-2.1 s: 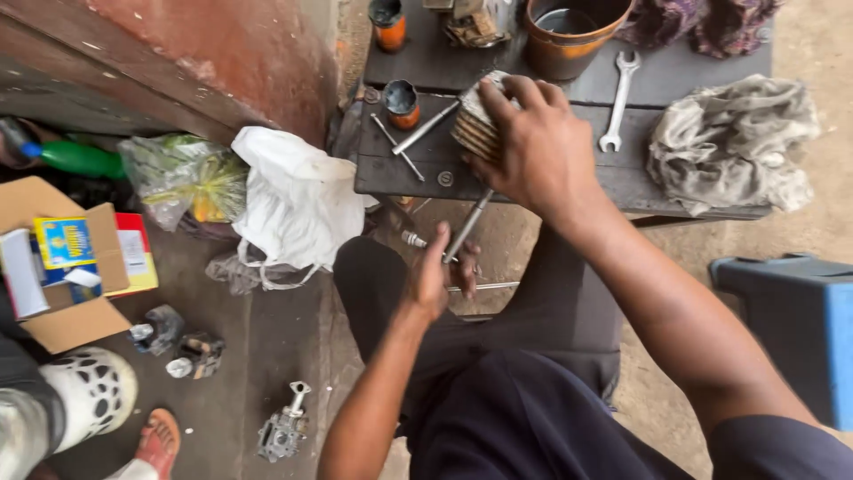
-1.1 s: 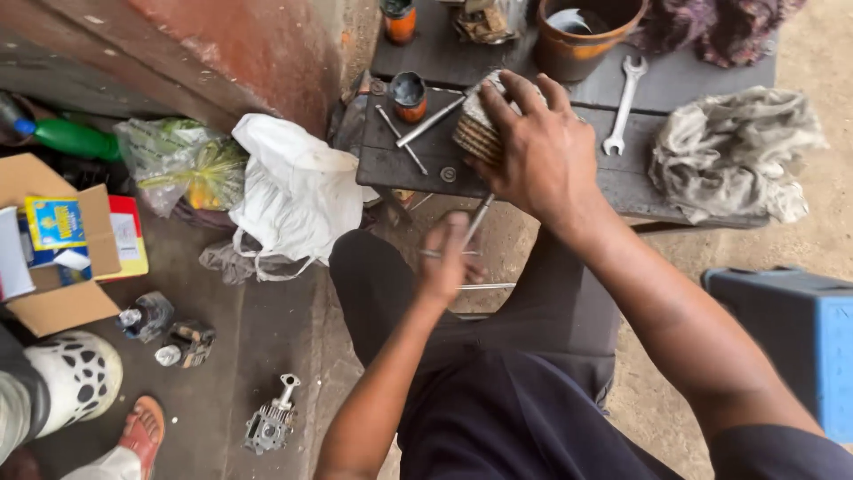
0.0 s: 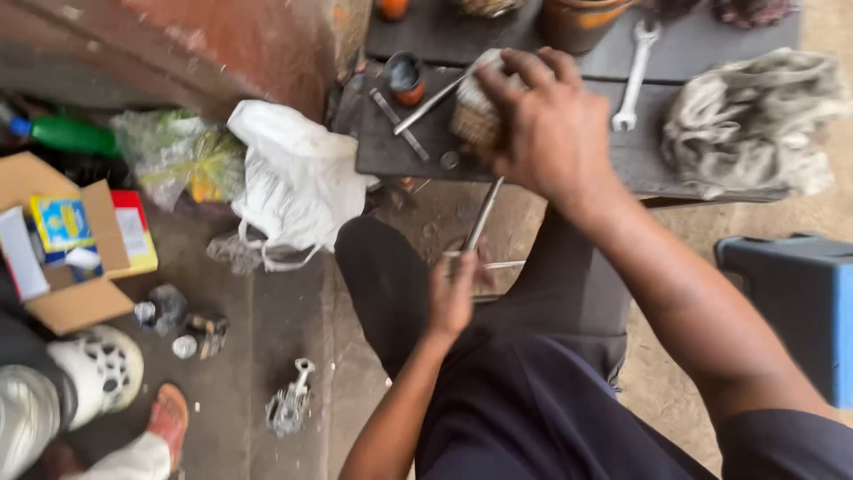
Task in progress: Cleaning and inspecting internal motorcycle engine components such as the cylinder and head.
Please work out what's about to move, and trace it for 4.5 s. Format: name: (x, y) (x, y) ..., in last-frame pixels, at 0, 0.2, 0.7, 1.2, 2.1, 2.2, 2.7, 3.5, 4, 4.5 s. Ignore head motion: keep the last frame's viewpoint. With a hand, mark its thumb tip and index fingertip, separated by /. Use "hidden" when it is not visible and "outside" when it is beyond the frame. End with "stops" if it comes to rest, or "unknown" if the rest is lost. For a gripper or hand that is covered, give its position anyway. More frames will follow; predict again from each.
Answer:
finned metal cylinder head: (496, 107) (494, 111) (497, 105) (492, 110) (491, 108) (492, 109) (489, 118) (518, 101) stops
long T-handle socket wrench: (481, 220) (484, 210) (481, 221) (479, 223) (479, 212) (476, 220) (475, 227) (490, 186) (486, 182) (482, 181)
dirty grey rag: (749, 123) (749, 123) (749, 123) (749, 123) (749, 123) (749, 123) (749, 123) (798, 109) (718, 101) (747, 109)
left hand: (458, 249)/(479, 241) (463, 221)/(480, 224) (456, 236)/(483, 240) (470, 229)/(485, 230) (463, 218)/(478, 233) (476, 244)/(472, 239) (472, 246)/(487, 257) (479, 236)/(482, 220) (470, 233)/(472, 215) (476, 236)/(471, 215)
right hand: (474, 153)/(483, 68) (470, 155)/(478, 71) (468, 152)/(477, 65) (471, 155)/(477, 72) (468, 152)/(471, 66) (471, 153)/(482, 70) (469, 165)/(468, 82) (708, 89)/(736, 66) (729, 83)/(734, 84) (577, 142)/(608, 100)

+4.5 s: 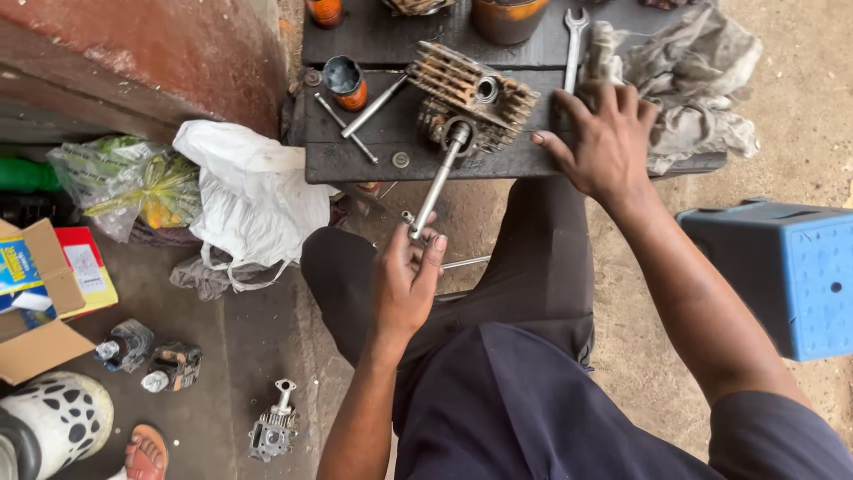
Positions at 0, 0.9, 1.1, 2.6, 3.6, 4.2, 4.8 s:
finned metal cylinder head: (471, 100) (471, 100) (471, 100) (471, 100) (463, 67) (473, 64) (462, 104)
long T-handle socket wrench: (437, 184) (441, 179) (441, 185) (547, 163) (576, 135) stops
silver open-ended spanner: (573, 56) (510, 85) (465, 102) (591, 87) (621, 74) stops
left hand: (441, 239)/(435, 219) (453, 234)/(440, 224) (460, 234)/(439, 229) (530, 190)/(554, 182) (460, 76)/(420, 42) (471, 59)/(437, 26) (426, 129)/(401, 85)
right hand: (532, 138)/(558, 95) (511, 77)/(513, 61) (464, 55)/(465, 38) (570, 97)/(561, 78) (432, 218)/(446, 151) (490, 90)/(487, 94) (552, 103)/(577, 64)

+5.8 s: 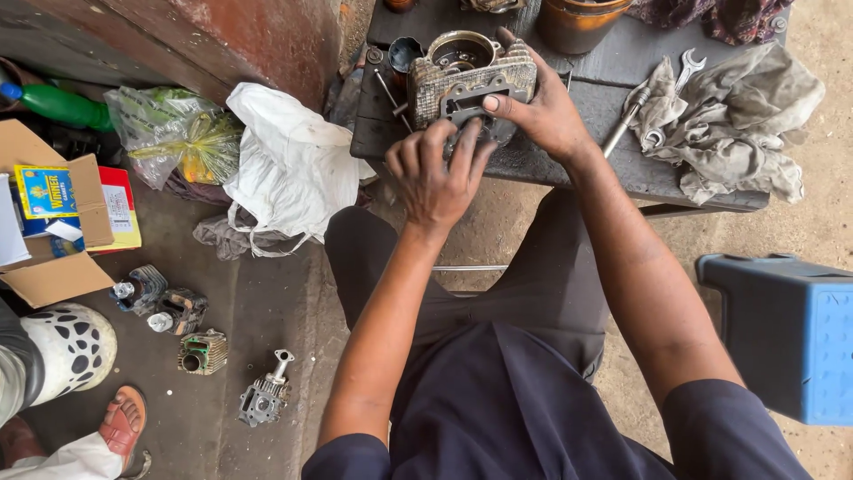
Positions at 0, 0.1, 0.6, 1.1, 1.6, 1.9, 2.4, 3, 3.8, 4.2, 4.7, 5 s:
dirty grey rag: (733, 123) (733, 123) (779, 114) (836, 185) (569, 224) (573, 250) (598, 253) (549, 269) (566, 262) (578, 329) (578, 309) (567, 291)
steel engine valve: hidden hidden (467, 192) (530, 196) (527, 213) (525, 224) (508, 248) (557, 250) (603, 219) (581, 235) (545, 262) (520, 245)
left hand: (492, 147)/(472, 125) (491, 146)/(472, 126) (462, 217)/(444, 197) (516, 214)/(503, 188) (543, 214)/(543, 205) (537, 238)/(524, 219) (546, 260)/(533, 227) (529, 254)/(524, 240) (548, 276)/(548, 254) (549, 246)/(567, 230) (556, 272)/(555, 262) (534, 259)/(524, 247)
right hand: (483, 107)/(505, 31) (482, 108)/(504, 32) (629, 90)/(672, 44) (812, 178)/(814, 155) (554, 249)/(566, 205) (603, 231)/(584, 198) (583, 251)/(607, 212) (518, 259)/(531, 217) (554, 253)/(558, 231) (557, 306)/(529, 274) (537, 290)/(514, 242) (540, 302)/(523, 259)

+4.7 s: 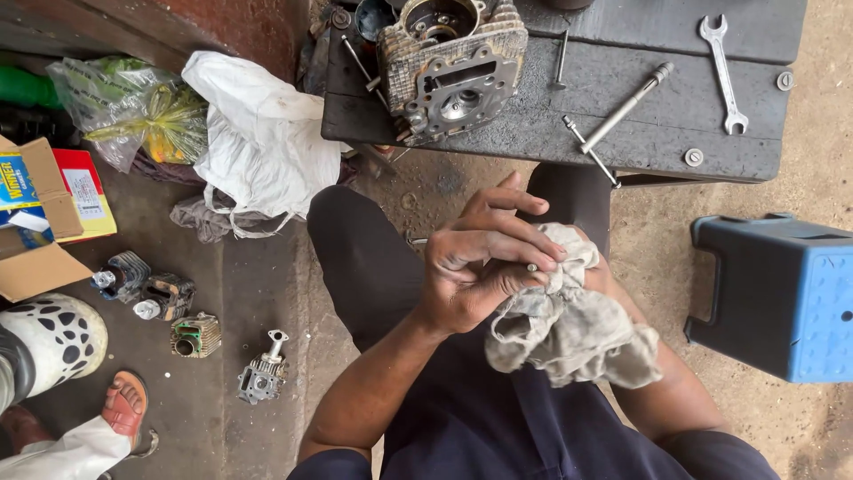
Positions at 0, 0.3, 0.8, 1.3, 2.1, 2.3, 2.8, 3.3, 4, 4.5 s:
dirty grey rag: (570, 317) (560, 286) (581, 305) (577, 313) (530, 283) (528, 305) (573, 315) (596, 325) (604, 334) (554, 274)
steel engine valve: (533, 268) (504, 250) (551, 262) (518, 251) (504, 258) (532, 270) (515, 238) (525, 284) (533, 282) (529, 257)
left hand: (546, 279)/(545, 267) (521, 266)/(510, 253) (516, 258)/(533, 256) (519, 273)/(529, 251) (469, 294)/(479, 265) (501, 294)/(502, 273) (512, 243)/(510, 227) (528, 304)/(502, 279) (540, 293)/(503, 269) (515, 248)/(509, 271)
right hand: (527, 287)/(502, 231) (531, 292)/(513, 244) (555, 341)/(544, 297) (552, 341)/(547, 292) (513, 255)/(517, 199) (499, 268)/(516, 220) (571, 250)/(540, 233) (579, 270)/(566, 276) (588, 282)/(577, 283) (566, 251)/(546, 197)

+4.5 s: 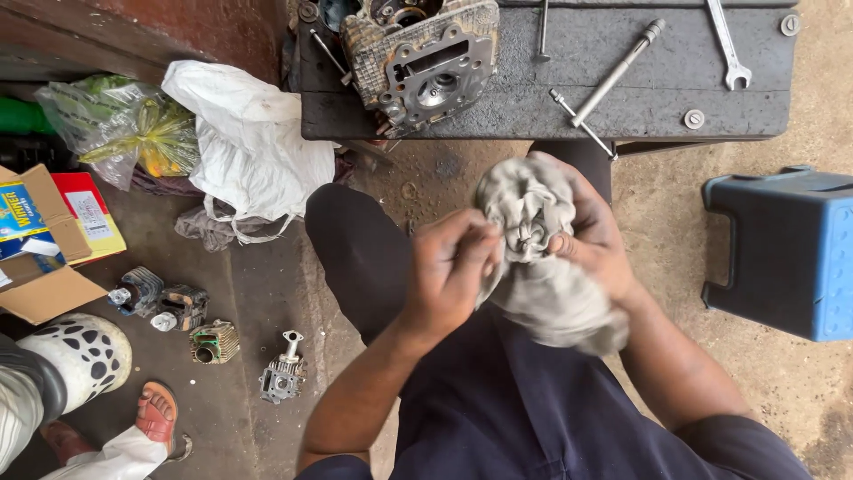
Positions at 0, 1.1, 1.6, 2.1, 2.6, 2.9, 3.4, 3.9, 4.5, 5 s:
dirty grey rag: (541, 253) (546, 255) (565, 268) (604, 242) (601, 252) (623, 236) (612, 214) (587, 231) (597, 300) (597, 320)
steel engine valve: (544, 29) (544, 29) (544, 29) hidden hidden hidden hidden (582, 153) (548, 235) (531, 262)
steel engine valve: (507, 237) (564, 165) (560, 167) (656, 10) (618, 24) (596, 31) stops
left hand: (496, 230)/(494, 254) (517, 232)/(510, 214) (559, 178)/(571, 165) (636, 28)/(629, 14) outside outside (521, 16)/(514, 7) (579, 161)/(580, 145) (529, 238)/(513, 238) (522, 280)/(505, 252)
right hand: (550, 229)/(528, 175) (538, 198)/(510, 183) (558, 199)/(542, 205) (642, 188)/(619, 176) (665, 207)/(635, 195) (677, 183)/(633, 175) (669, 170)/(621, 154) (645, 189)/(598, 173) (596, 206)/(556, 199) (594, 263)/(557, 254)

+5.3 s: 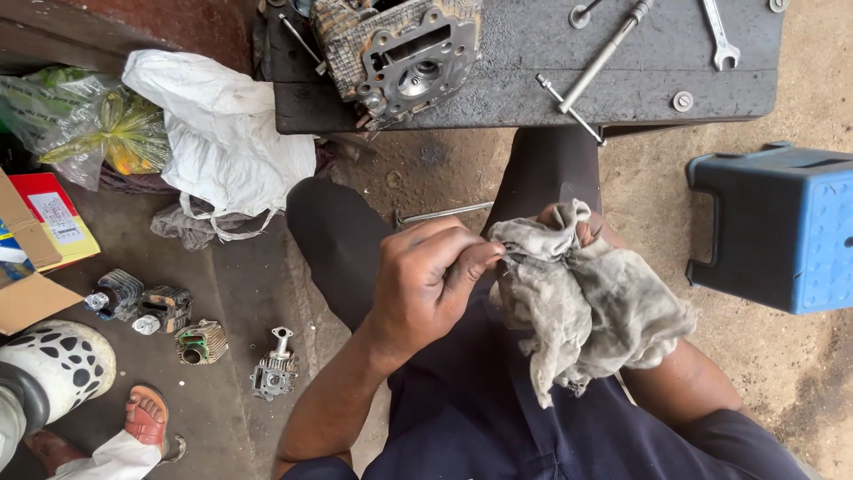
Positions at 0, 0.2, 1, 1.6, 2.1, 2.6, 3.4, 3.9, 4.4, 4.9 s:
dirty grey rag: (586, 296) (585, 295) (520, 259) (528, 253) (536, 289) (550, 284) (556, 286) (614, 304) (629, 296) (606, 242)
steel engine valve: (507, 256) (532, 251) (538, 194) (551, 151) (511, 192) (540, 274) (511, 227) (581, 240) (612, 106) outside
left hand: (500, 249)/(487, 248) (499, 253)/(484, 240) (492, 250)/(496, 236) (502, 249)/(496, 225) (508, 211)/(526, 197) (542, 302)/(545, 284) (498, 222)/(492, 242) (560, 269)/(577, 249) outside (612, 184)/(660, 109)
right hand: (574, 203)/(516, 196) (574, 208)/(512, 200) (547, 219)/(512, 224) (536, 192)/(511, 194) (527, 218)/(504, 221) (537, 204)/(515, 216) (542, 216)/(524, 213) (598, 206)/(571, 210) (660, 218)/(636, 217) (678, 179)/(606, 158)

